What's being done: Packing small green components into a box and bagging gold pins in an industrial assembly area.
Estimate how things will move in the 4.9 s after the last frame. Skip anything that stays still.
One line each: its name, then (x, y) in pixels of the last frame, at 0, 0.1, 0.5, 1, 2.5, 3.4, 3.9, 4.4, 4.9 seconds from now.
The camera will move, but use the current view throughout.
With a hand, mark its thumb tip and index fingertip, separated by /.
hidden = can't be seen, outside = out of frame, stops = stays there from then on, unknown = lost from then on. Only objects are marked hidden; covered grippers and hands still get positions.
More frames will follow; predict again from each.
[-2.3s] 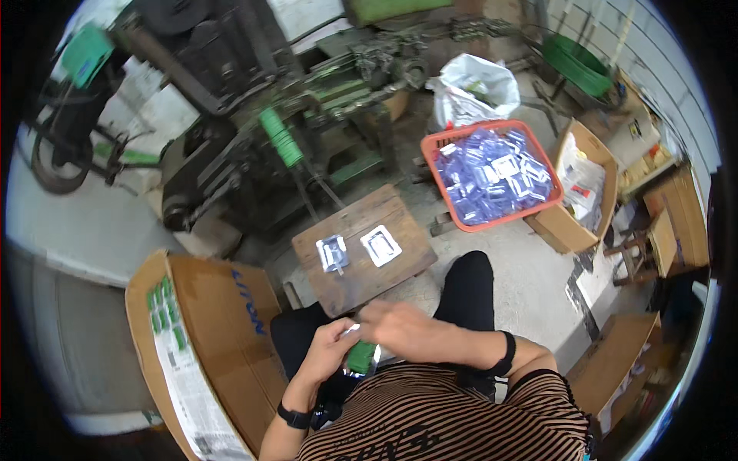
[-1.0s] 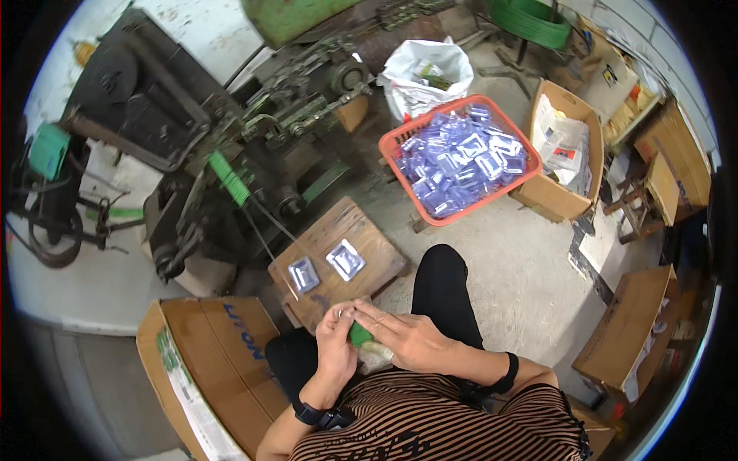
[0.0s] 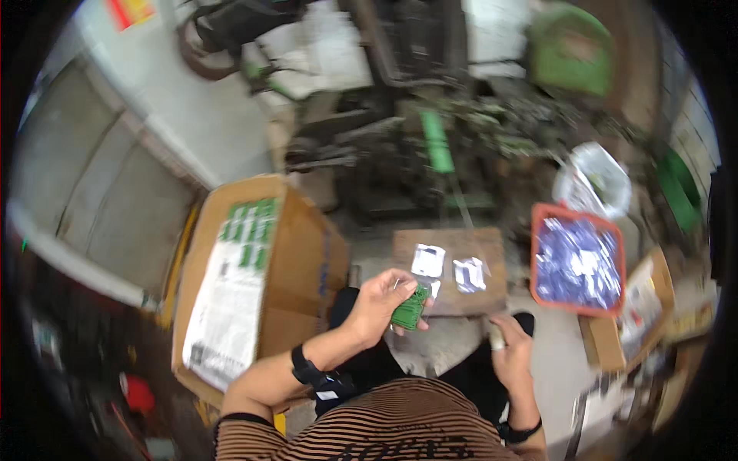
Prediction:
stack of green components in clear tray: (409, 309) (350, 278) (223, 255) (237, 254) stops
stack of green components in clear tray: hidden hidden hidden hidden (447, 157) (460, 189) (467, 267) (463, 272) (470, 311)
thin metal guide rod: (461, 203) (461, 203) (492, 223) (503, 224) (476, 229) (473, 217) (457, 194) (456, 199) (478, 208)
thin metal guide rod: (451, 214) (451, 214) (451, 214) hidden (452, 233) (456, 219) (443, 189) (445, 195) (436, 200)
left hand: (408, 278)/(413, 278) (344, 252)/(350, 248) (220, 244)/(223, 244) (234, 255)/(226, 246) (469, 285)/(461, 293) (443, 271)/(463, 280) (446, 256)/(470, 262) (446, 255)/(467, 260) (469, 285)/(479, 294)
right hand: (496, 335)/(493, 319) (501, 327)/(501, 319) (495, 283)/(502, 264) (498, 277)/(503, 276) (488, 287)/(490, 290) (472, 174)/(460, 161) (474, 245)/(470, 242) (470, 252)/(466, 244) (488, 297)/(484, 286)

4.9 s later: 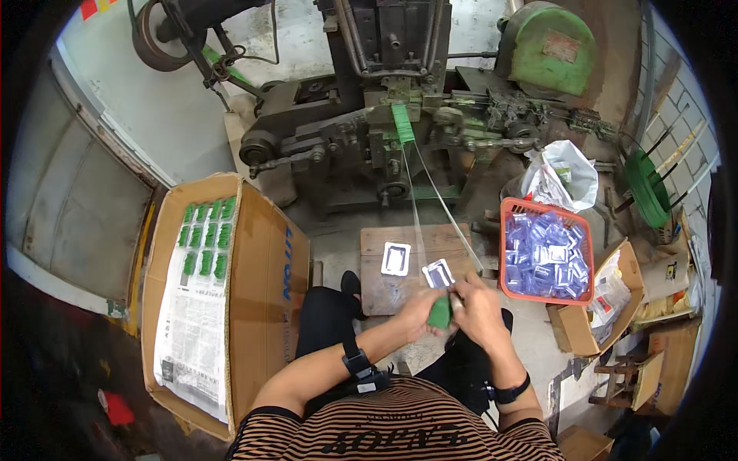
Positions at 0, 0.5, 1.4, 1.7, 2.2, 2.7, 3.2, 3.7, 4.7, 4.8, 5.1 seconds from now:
stack of green components in clear tray: (439, 312) (240, 253) (183, 261) stops
stack of green components in clear tray: hidden hidden hidden hidden (379, 132) (398, 126) (410, 176) (430, 225) (428, 223) (426, 225) (439, 267)
thin metal guide rod: (445, 207) (444, 214) (440, 203) (429, 206) (429, 206) (429, 206) (429, 206) (429, 206) (429, 206) (429, 206) (423, 186)
thin metal guide rod: (415, 212) (415, 212) (415, 212) (415, 212) (415, 212) (415, 212) (415, 212) (409, 174) (408, 172) (408, 172) (414, 193)
left hand: (437, 286)/(448, 295) (228, 230)/(237, 235) (184, 273)/(181, 268) (201, 215)/(193, 201) (397, 239)/(388, 199) (361, 268)/(375, 277) (377, 294)/(391, 307) (418, 263)/(440, 283) (408, 276)/(431, 287) (409, 275)/(432, 287) (418, 264)/(442, 265)
right hand: (458, 298)/(454, 288) (462, 287)/(467, 277) (465, 274)/(468, 270) (457, 269)/(457, 265) (491, 237)/(493, 236) (436, 158)/(418, 124) (434, 175)/(421, 166) (450, 213)/(441, 201) (433, 197)/(427, 188) (432, 203)/(427, 195) (445, 252)/(440, 247)

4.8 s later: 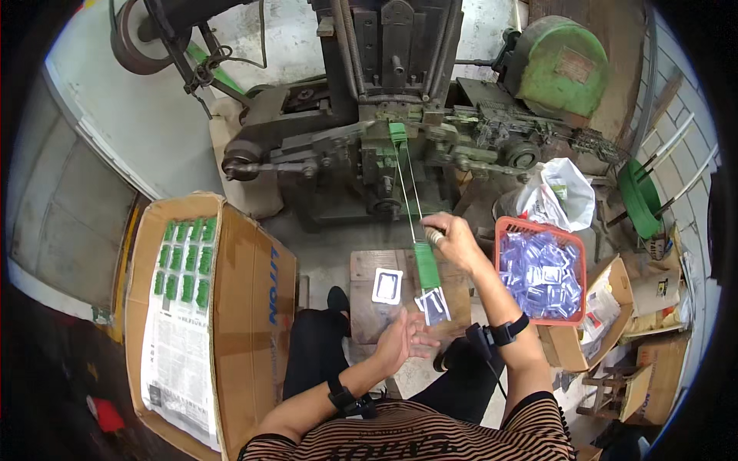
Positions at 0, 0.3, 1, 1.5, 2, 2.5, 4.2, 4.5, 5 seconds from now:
stack of green components in clear tray: (427, 266) (438, 311) (439, 369) (419, 383) (419, 373) (408, 341) (215, 332) (216, 322) (226, 326)
small bunch of green components: hidden hidden hidden hidden (434, 345) (433, 306) stops
thin metal guide rod: (415, 194) (424, 221) (470, 319) (470, 319) (470, 319) (443, 248) (440, 219) stops
thin metal guide rod: (406, 198) (412, 220) hidden hidden (412, 243) hidden hidden hidden hidden
left hand: (403, 308)/(427, 316) (414, 297)/(439, 296) (427, 329)/(439, 336) (420, 344)/(430, 350) (424, 348)/(430, 346) (411, 323)/(414, 324) (206, 301)/(229, 305) (210, 298)/(212, 309) (212, 320)/(218, 316)
right hand: (430, 232)/(425, 222) (443, 286)/(438, 280) (456, 359)/(451, 343) (441, 350)/(440, 344) (440, 343)/(441, 335) (441, 308)/(439, 297) (437, 377)/(436, 368) (424, 378)/(420, 367) (443, 352)/(438, 343)

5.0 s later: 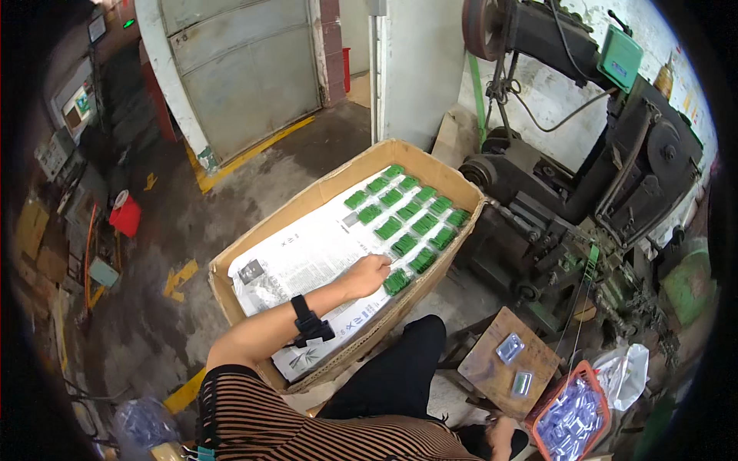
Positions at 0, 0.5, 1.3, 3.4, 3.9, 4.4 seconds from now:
thin metal guide rod: (579, 328) (568, 347) hidden hidden hidden hidden
left hand: (389, 268)/(389, 268) (375, 292)/(381, 276) (390, 387)/(391, 385) unknown
right hand: (491, 422)/(492, 413) (524, 400)/(532, 396) (514, 400)/(516, 399) unknown

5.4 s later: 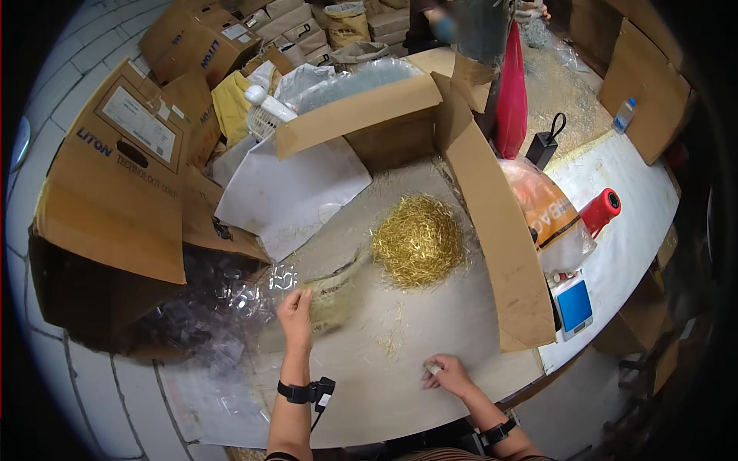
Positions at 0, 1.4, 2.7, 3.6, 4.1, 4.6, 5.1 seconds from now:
yellowish printed plastic bag: (332, 294) (438, 351) (397, 351) (395, 339) stops
pile of gold pins: (417, 241) (414, 237) (361, 317) stops
left hand: (308, 293)/(311, 292) (397, 277)/(390, 271) (392, 357)/(394, 356) (397, 351)/(397, 336) (398, 352)/(398, 344) stops
right hand: (426, 366)/(423, 366) (460, 343)/(457, 337) (405, 351)/(407, 359) (395, 347)/(397, 337) (429, 353)/(424, 339) (414, 349)/(402, 341) (462, 320)/(461, 307)

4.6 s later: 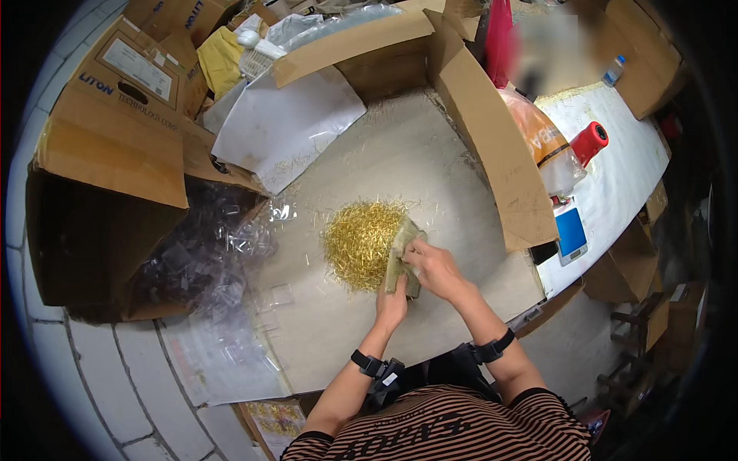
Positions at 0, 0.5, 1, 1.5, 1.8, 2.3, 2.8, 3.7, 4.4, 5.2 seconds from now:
yellowish printed plastic bag: (402, 256) (402, 256) (396, 247) (422, 262) (409, 276) (392, 278) (406, 255) (402, 192) (353, 258) (340, 206)
pile of gold pins: (363, 243) (363, 243) (363, 243) (363, 243) (363, 243) (363, 243) (362, 256) (364, 148) (322, 217) (319, 191)
left hand: (402, 274)/(401, 268) (401, 271)/(401, 265) (385, 283)/(395, 276) (397, 282)/(394, 286) (405, 293)/(404, 285) (405, 307)/(399, 288) (313, 358)/(307, 348) (301, 354)/(282, 351) (294, 358)/(276, 354) (298, 353)/(280, 351)
right hand: (418, 267)/(406, 258) (463, 235)/(461, 222) (406, 256)/(405, 265) (424, 255)/(414, 256) (403, 271)/(400, 274) (385, 280)/(386, 272) (397, 257)/(394, 251) (401, 186)/(394, 182) (349, 245)/(345, 244) (319, 204)/(321, 189)

